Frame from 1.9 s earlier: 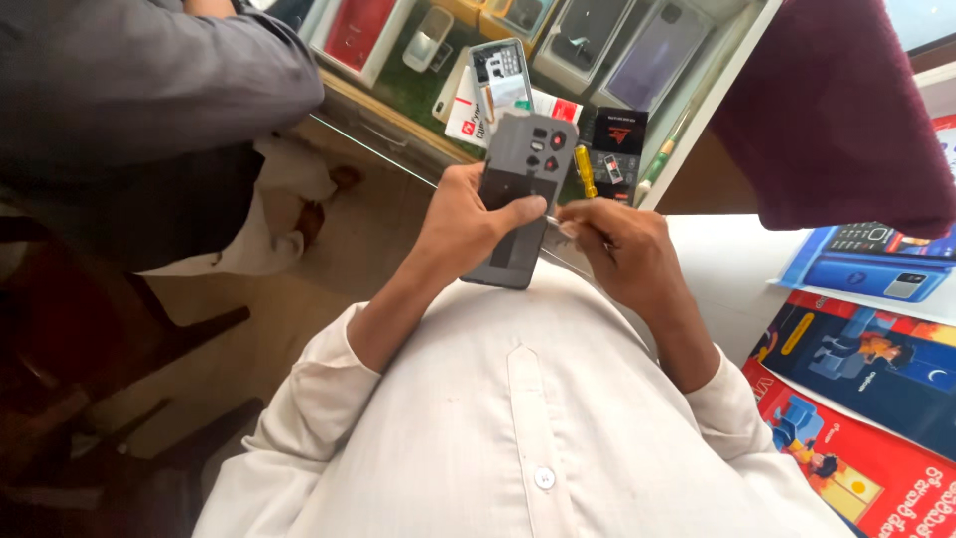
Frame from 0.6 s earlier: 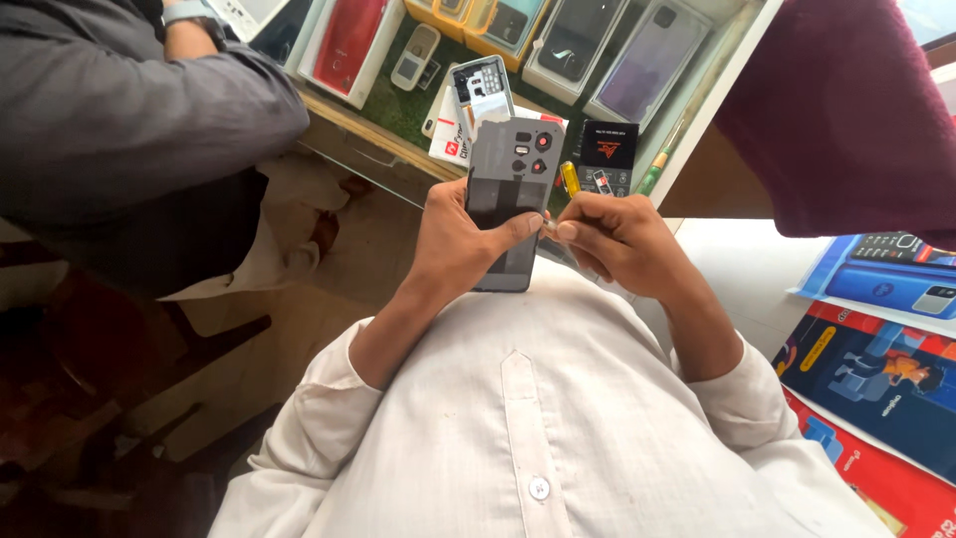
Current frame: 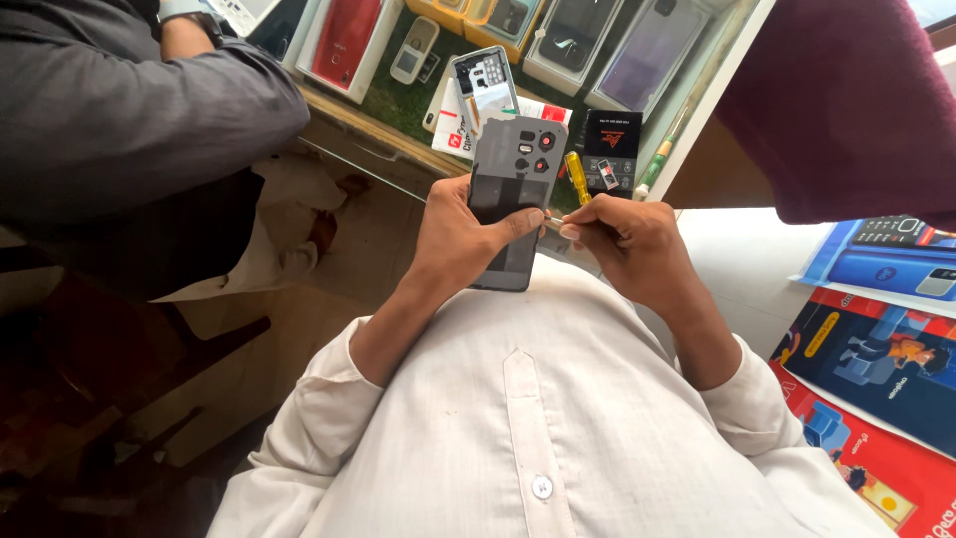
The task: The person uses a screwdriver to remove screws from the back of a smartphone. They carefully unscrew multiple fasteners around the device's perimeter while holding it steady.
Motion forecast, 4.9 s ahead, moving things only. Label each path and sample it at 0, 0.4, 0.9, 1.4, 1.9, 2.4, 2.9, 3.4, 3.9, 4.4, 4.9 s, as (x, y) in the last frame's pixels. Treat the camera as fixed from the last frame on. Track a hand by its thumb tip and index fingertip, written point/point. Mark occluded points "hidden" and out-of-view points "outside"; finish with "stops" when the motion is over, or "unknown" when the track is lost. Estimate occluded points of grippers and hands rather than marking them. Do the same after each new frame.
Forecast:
grey smartphone back panel: (512, 202) (501, 216) (488, 225) (501, 248) (518, 252) (540, 246) (554, 226) (541, 215) (550, 220) (551, 231) (534, 224)
thin metal screwdriver: (571, 230) (559, 246) (557, 249) (563, 278) (583, 265) (598, 251) (608, 224) (602, 246) (615, 260) (627, 253) (603, 243)
left hand: (539, 217)/(535, 202) (529, 230)/(528, 214) (517, 240)/(513, 229) (526, 279)/(519, 252) (531, 279)/(527, 261) (544, 271)/(533, 251) (553, 247)/(547, 225) (559, 236)/(554, 218) (573, 241)/(573, 223) (579, 264)/(576, 236) (569, 253)/(562, 226)
right hand: (570, 225)/(574, 225) (553, 241)/(563, 255) (556, 242)/(549, 238) (558, 282)/(560, 276) (561, 277)/(561, 272) (556, 257)/(561, 263) (565, 227)/(571, 236) (576, 234)/(593, 238) (594, 248)/(605, 240) (628, 251)/(628, 244) (610, 247)/(596, 233)

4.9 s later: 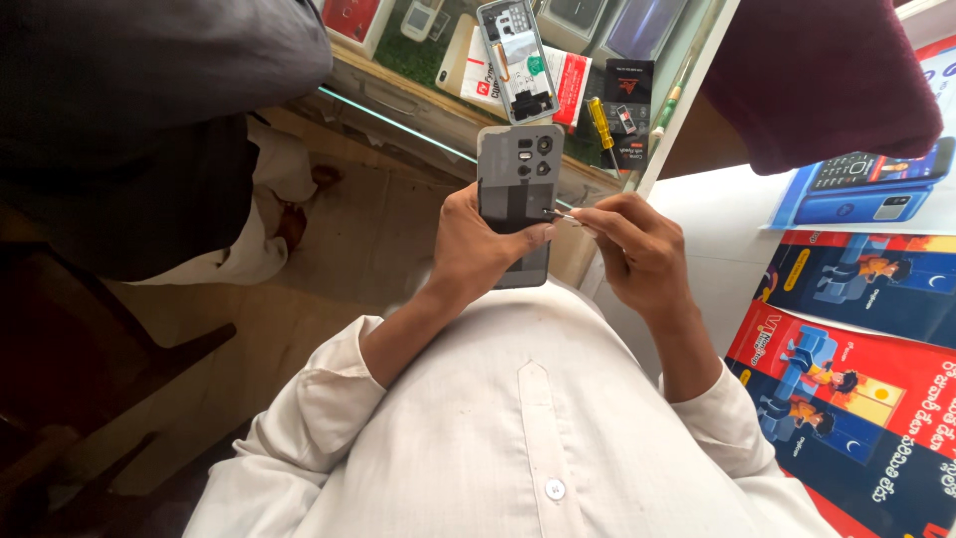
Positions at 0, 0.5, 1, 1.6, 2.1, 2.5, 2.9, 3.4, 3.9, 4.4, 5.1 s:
grey smartphone back panel: (517, 205) (507, 202) (489, 188) (501, 170) (493, 165) (503, 164) (494, 163) (489, 159) (485, 166) (493, 170) (485, 165)
thin metal screwdriver: (583, 220) (579, 227) (565, 206) (564, 187) (557, 172) (567, 177) (560, 176) (551, 172) (546, 178) (552, 186) (547, 177)
left hand: (552, 231)/(543, 205) (546, 221)/(536, 195) (526, 198)/(523, 185) (535, 174)/(528, 163) (528, 159)/(520, 149) (535, 163)/(526, 150) (518, 151)/(517, 151) (510, 161)/(517, 163) (514, 175)/(513, 171) (528, 192)/(511, 176) (517, 177)/(512, 170)
right hand: (589, 224)/(577, 210) (565, 233)/(566, 220) (551, 210)/(558, 196) (557, 194)/(563, 184) (554, 179)/(556, 167) (560, 187)/(570, 174) (556, 180)/(561, 172) (550, 175)/(553, 166) (543, 182)/(544, 169) (546, 190)/(542, 180) (547, 180)/(545, 171)

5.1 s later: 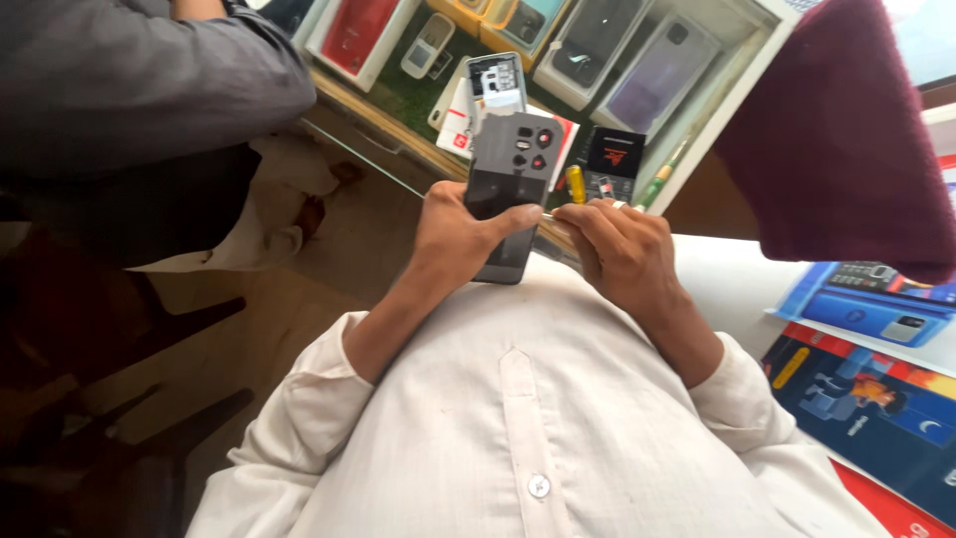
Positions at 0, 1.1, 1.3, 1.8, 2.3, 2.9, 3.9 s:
grey smartphone back panel: (506, 196) (511, 202) (510, 207) (517, 211) (526, 221) (518, 233) (507, 285)
left hand: (535, 213)/(533, 205) (516, 195)/(528, 214) (515, 201)/(528, 221) (523, 208)/(528, 230) (541, 232)/(542, 232) (533, 261)/(525, 249) (520, 312)/(510, 304)
right hand: (565, 221)/(563, 213) (565, 228)/(560, 220) (548, 238)/(561, 226) (546, 232)/(565, 232) (559, 236)/(570, 242) (549, 246)/(561, 265) (535, 308)/(541, 328)

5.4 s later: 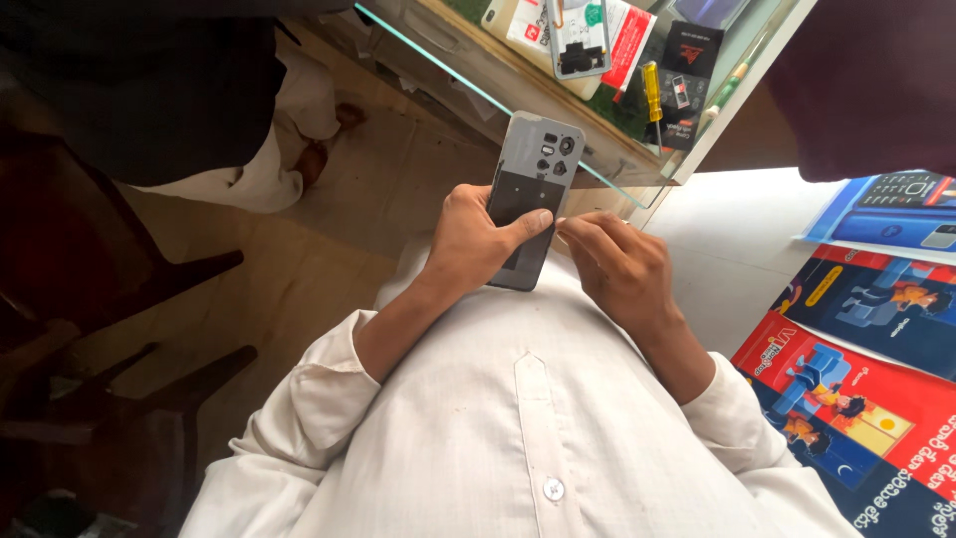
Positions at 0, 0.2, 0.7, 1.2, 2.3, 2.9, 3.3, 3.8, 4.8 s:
grey smartphone back panel: (530, 199) (531, 196) (540, 183) (561, 189) (537, 180) (549, 180) (542, 178) stops
thin metal screwdriver: (568, 224) (568, 218) (577, 212) hidden (599, 220) (606, 228) (601, 223) (600, 232) (593, 232)
left hand: (545, 216)/(540, 214) (547, 211)/(541, 205) (553, 208)/(551, 193) (568, 217)/(563, 200) (553, 202)/(550, 195) (567, 209)/(558, 203) (558, 197)/(557, 195) (559, 203)/(551, 200) (549, 200)/(546, 200)
right hand: (562, 235)/(565, 224) (564, 227)/(567, 218) (575, 213)/(576, 201) (587, 220)/(588, 220) (584, 220)/(586, 209) (600, 226)/(589, 227) (592, 222)/(594, 213) (587, 235)/(591, 219) (581, 235)/(578, 222)

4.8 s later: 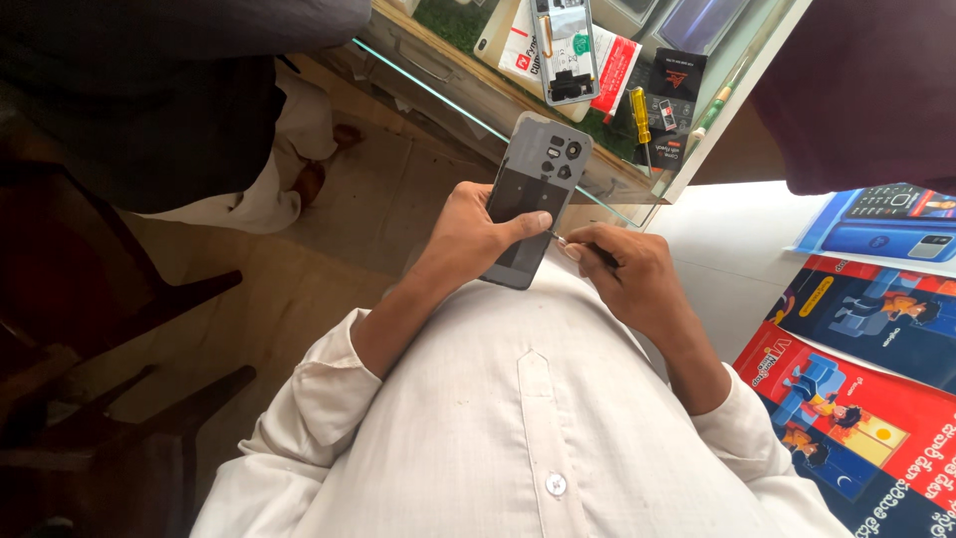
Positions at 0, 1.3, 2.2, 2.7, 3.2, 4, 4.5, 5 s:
thin metal screwdriver: (587, 250) (599, 229) (594, 239) (594, 232) (603, 242) (605, 229) (596, 223) (606, 229)
left hand: (543, 220)/(540, 219) (540, 220)/(547, 211) (540, 222)/(543, 210) (545, 222)/(546, 219) (562, 240)/(548, 220) (563, 231)/(556, 208) (559, 227)/(550, 206) (569, 222)/(557, 208)
right hand: (576, 253)/(572, 240) (588, 232)/(583, 219) (582, 239)/(582, 228) (581, 234)/(585, 227) (583, 243)/(589, 238) (591, 234)/(604, 224) (593, 227)/(597, 216) (596, 225)/(603, 227)

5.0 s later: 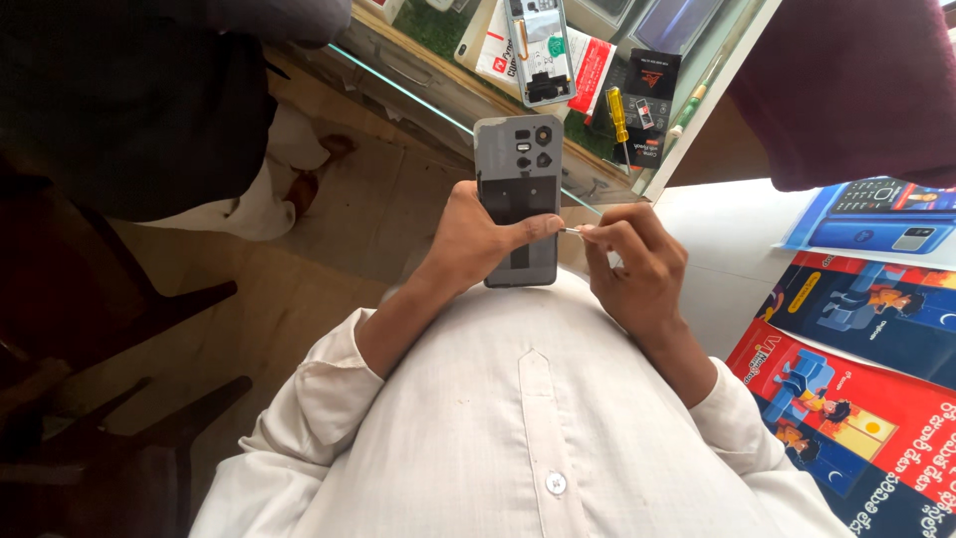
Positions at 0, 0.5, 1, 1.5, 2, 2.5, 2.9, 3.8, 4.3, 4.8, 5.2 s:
left hand: (555, 225)/(543, 212) (547, 236)/(546, 215) (536, 241)/(531, 225) (539, 234)/(529, 220) (536, 249)/(538, 229) (539, 235)/(530, 223) (540, 246)/(527, 228) (542, 244)/(538, 224) stops
right hand: (582, 228)/(589, 230) (580, 242)/(588, 241) (571, 234)/(578, 234) (564, 232)/(576, 226) (574, 242)/(577, 240) (566, 232)/(575, 230) (573, 239)/(577, 233) (570, 242)/(577, 235) (571, 232)/(589, 239) (569, 246)/(581, 241) (567, 241)/(587, 238)

